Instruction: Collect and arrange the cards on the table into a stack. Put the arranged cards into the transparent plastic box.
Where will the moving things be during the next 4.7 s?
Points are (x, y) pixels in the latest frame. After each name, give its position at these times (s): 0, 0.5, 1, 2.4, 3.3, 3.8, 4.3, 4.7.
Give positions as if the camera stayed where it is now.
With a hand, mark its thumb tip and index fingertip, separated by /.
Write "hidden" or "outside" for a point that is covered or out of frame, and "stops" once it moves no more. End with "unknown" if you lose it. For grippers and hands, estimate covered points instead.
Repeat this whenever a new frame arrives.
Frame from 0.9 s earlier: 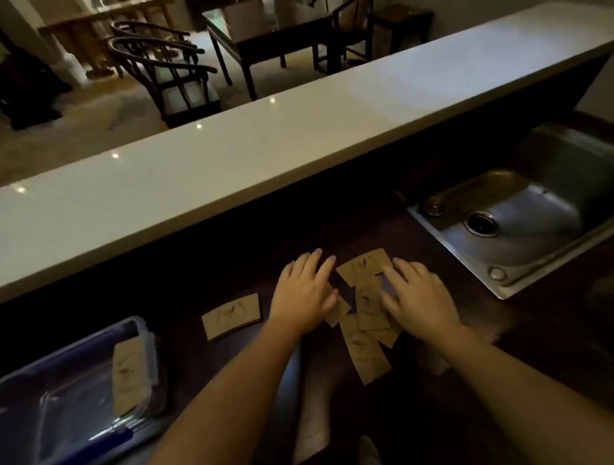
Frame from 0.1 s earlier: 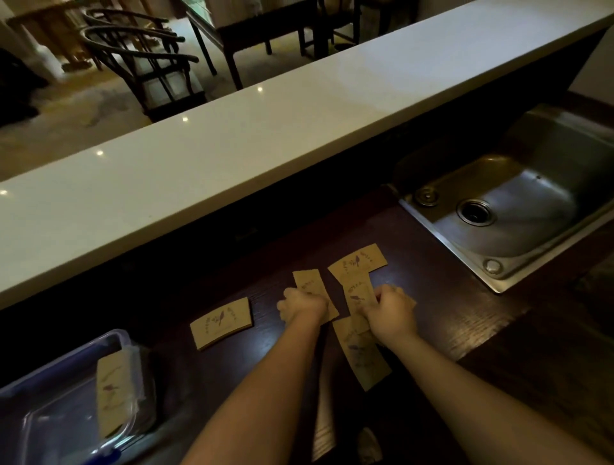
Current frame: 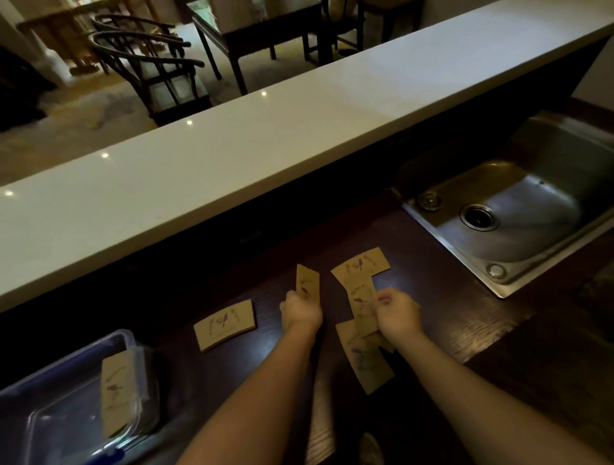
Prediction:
brown printed card: (308, 287) (313, 328) hidden hidden hidden hidden hidden hidden
brown printed card: (364, 305) (313, 363) (305, 367) hidden hidden hidden hidden hidden
brown printed card: (384, 341) (384, 341) (383, 320) (288, 366) hidden hidden hidden hidden
brown printed card: (365, 357) (365, 357) (365, 357) (349, 363) (287, 374) (254, 374) hidden hidden
brown printed card: (361, 266) (361, 266) (361, 266) (361, 266) (361, 266) (351, 267) (264, 364) (243, 357)
left hand: (309, 300)/(303, 300) (307, 343)/(323, 343) (302, 366)/(310, 356) (298, 357)/(306, 346) (294, 369)/(301, 355) (264, 358)/(270, 348) (263, 366)/(266, 346) (229, 378)/(223, 360)
right hand: (373, 302)/(373, 301) (315, 346)/(325, 348) (368, 332)/(407, 300) (357, 377)/(349, 316) (331, 283)/(349, 277) (355, 264)/(367, 259) (257, 346)/(258, 332) (245, 340)/(242, 328)

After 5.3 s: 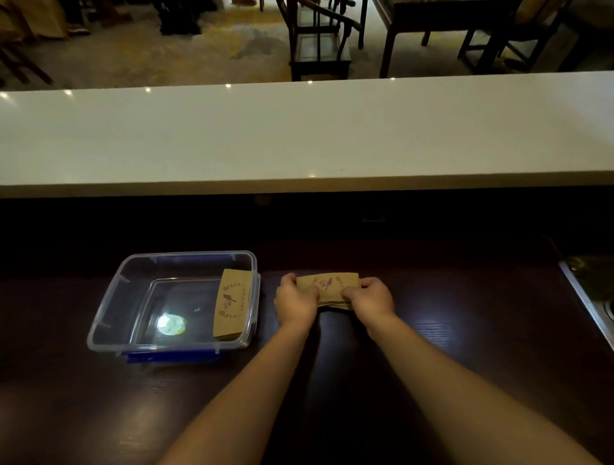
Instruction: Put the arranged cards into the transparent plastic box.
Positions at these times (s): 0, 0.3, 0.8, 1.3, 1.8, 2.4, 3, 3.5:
stack of brown printed cards: (328, 301) (329, 296) (337, 302) (341, 315) (326, 322) (212, 306) (192, 304) (204, 307)
left hand: (314, 286)/(294, 273) (321, 289)/(298, 274) (325, 313)/(317, 284) (328, 329)/(322, 295) (319, 344)/(309, 324) (207, 305)/(216, 301) (190, 300)/(193, 301) (204, 301)/(202, 302)
right hand: (342, 291)/(351, 285) (337, 299)/(345, 285) (350, 316)/(355, 274) (353, 328)/(363, 292) (339, 316)/(351, 262) (242, 279)/(250, 245) (247, 296)/(246, 289) (247, 298)/(251, 286)

